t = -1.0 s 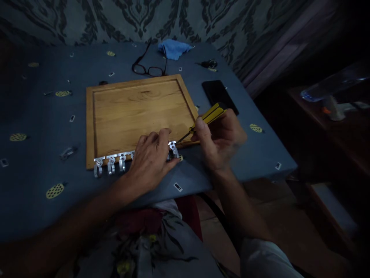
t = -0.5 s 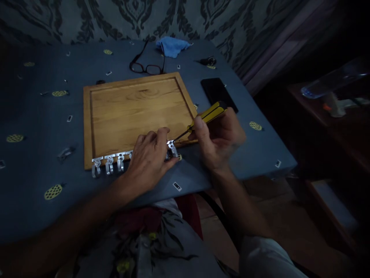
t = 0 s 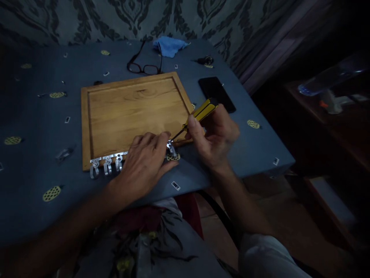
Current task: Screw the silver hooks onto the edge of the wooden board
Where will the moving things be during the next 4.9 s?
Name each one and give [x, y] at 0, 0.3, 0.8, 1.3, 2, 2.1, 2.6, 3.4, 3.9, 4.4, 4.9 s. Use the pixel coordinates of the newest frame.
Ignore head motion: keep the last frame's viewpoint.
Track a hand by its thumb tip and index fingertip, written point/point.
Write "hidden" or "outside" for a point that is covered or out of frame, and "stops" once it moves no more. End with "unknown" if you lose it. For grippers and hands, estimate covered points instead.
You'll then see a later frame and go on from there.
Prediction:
yellow and black screwdriver: [195, 119] [196, 119] [198, 119] [199, 120] [199, 121] [199, 121] [199, 119] [188, 121] [177, 118] [173, 110] [194, 117]
left hand: [173, 158]/[170, 139] [169, 161]/[168, 147] [171, 163]/[171, 145] [172, 160]/[172, 147] [171, 156]/[172, 147] [170, 157]/[172, 148] [172, 156]/[170, 147] [171, 158]/[169, 152] [172, 157]/[170, 150] [171, 156]/[171, 147] [171, 157]/[170, 147]
right hand: [187, 118]/[190, 126] [189, 118]/[193, 127] [191, 118]/[195, 125] [191, 119]/[196, 128] [188, 122]/[194, 128] [189, 121]/[196, 128] [190, 118]/[195, 126] [172, 123]/[188, 126] [166, 125]/[168, 121] [161, 114]/[172, 119] [179, 115]/[191, 126]

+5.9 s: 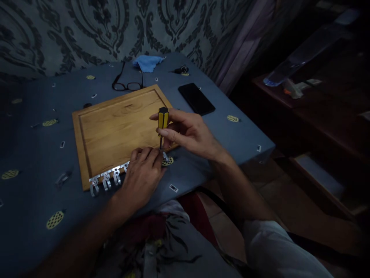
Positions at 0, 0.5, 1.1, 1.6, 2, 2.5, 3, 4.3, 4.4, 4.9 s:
yellow and black screwdriver: [163, 125] [161, 126] [156, 122] [169, 121] [169, 121] [166, 127] [165, 127] [165, 128] [163, 127] [159, 123]
right hand: [154, 134]/[152, 125] [152, 136]/[157, 132] [144, 126]/[159, 127] [156, 123]/[168, 126] [157, 124]/[167, 127] [153, 135]/[163, 133] [154, 137]/[160, 134] [153, 137]/[161, 136] [151, 135]/[163, 135] [144, 130]/[162, 133]

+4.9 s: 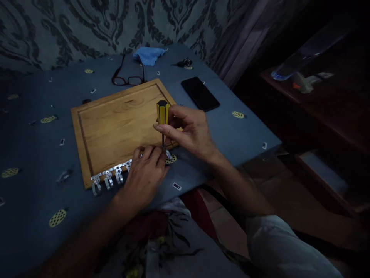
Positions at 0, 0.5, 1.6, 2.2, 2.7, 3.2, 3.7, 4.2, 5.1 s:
yellow and black screwdriver: [163, 120] [181, 121] [168, 124] [170, 120] [184, 119] [180, 121] [166, 128] [168, 125] [191, 116]
right hand: [147, 128]/[165, 130] [165, 124]/[176, 131] [159, 135]/[166, 136] [156, 129]/[169, 132] [172, 122]/[178, 124] [165, 127]/[175, 130] [153, 139]/[164, 135] [157, 134]/[166, 136] [178, 116]/[181, 122]

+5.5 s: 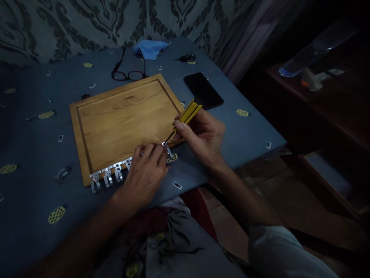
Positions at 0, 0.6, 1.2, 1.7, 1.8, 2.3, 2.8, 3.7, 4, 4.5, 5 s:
yellow and black screwdriver: [184, 120] [163, 127] [163, 122] [192, 115] [194, 113] [182, 119] [186, 122] [189, 124] [190, 126] [189, 125] [171, 124]
left hand: [168, 160]/[167, 151] [167, 160]/[166, 151] [166, 160]/[167, 152] [165, 161]/[167, 153] [165, 161]/[168, 151] [166, 161]/[167, 150] [159, 154]/[160, 144] [167, 163]/[167, 150] stops
right hand: [171, 121]/[179, 130] [153, 140]/[153, 126] [150, 133]/[161, 132] [176, 115]/[179, 120] [177, 118]/[181, 123] [168, 124]/[177, 129] [171, 126]/[176, 130] [174, 128]/[180, 134] [175, 129]/[180, 134] [176, 131]/[178, 130] [155, 136]/[166, 136]

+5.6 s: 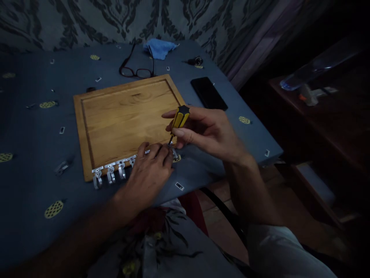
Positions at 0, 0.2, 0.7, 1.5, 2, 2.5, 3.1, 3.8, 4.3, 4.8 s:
yellow and black screwdriver: [179, 123] [179, 122] [174, 123] [194, 125] [188, 125] [183, 124] [182, 123] [195, 124] stops
right hand: [169, 134]/[162, 126] [169, 133]/[171, 136] [157, 130]/[170, 132] [182, 127]/[183, 129] [170, 132]/[177, 130] [171, 136]/[177, 137] [166, 126]/[180, 134] [183, 123]/[189, 133] stops

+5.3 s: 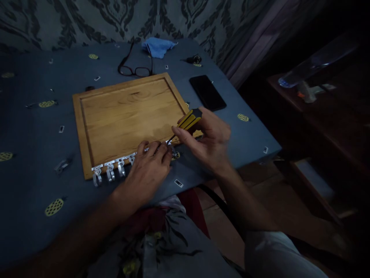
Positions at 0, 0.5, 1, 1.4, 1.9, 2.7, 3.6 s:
yellow and black screwdriver: [186, 124] [180, 125] [178, 119] [179, 119] [193, 118] [180, 124] [180, 119]
right hand: [169, 128]/[181, 133] [170, 133]/[164, 128] [164, 123]/[171, 126] [163, 123]/[174, 129] [182, 119]/[184, 124] [171, 134]/[165, 124] [167, 123]/[176, 129]

